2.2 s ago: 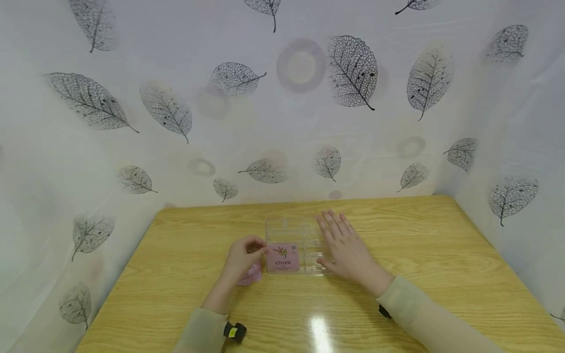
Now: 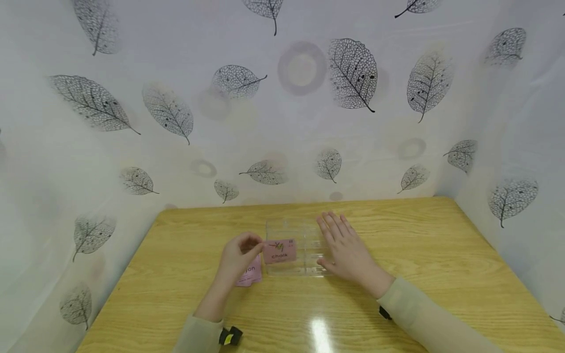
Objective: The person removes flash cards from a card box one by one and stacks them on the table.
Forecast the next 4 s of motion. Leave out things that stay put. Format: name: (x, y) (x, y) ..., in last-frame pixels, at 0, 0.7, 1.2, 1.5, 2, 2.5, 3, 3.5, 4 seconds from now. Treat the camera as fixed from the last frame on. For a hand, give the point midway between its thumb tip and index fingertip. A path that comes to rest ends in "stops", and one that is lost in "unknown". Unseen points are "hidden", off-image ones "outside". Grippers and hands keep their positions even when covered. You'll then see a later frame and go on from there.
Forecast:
pink chalk flash card: (280, 251) (268, 252) (257, 254) (253, 256) (246, 261) (243, 263) stops
left hand: (263, 246) (250, 248) (241, 250) (236, 252) (230, 254) (227, 255) (225, 254) stops

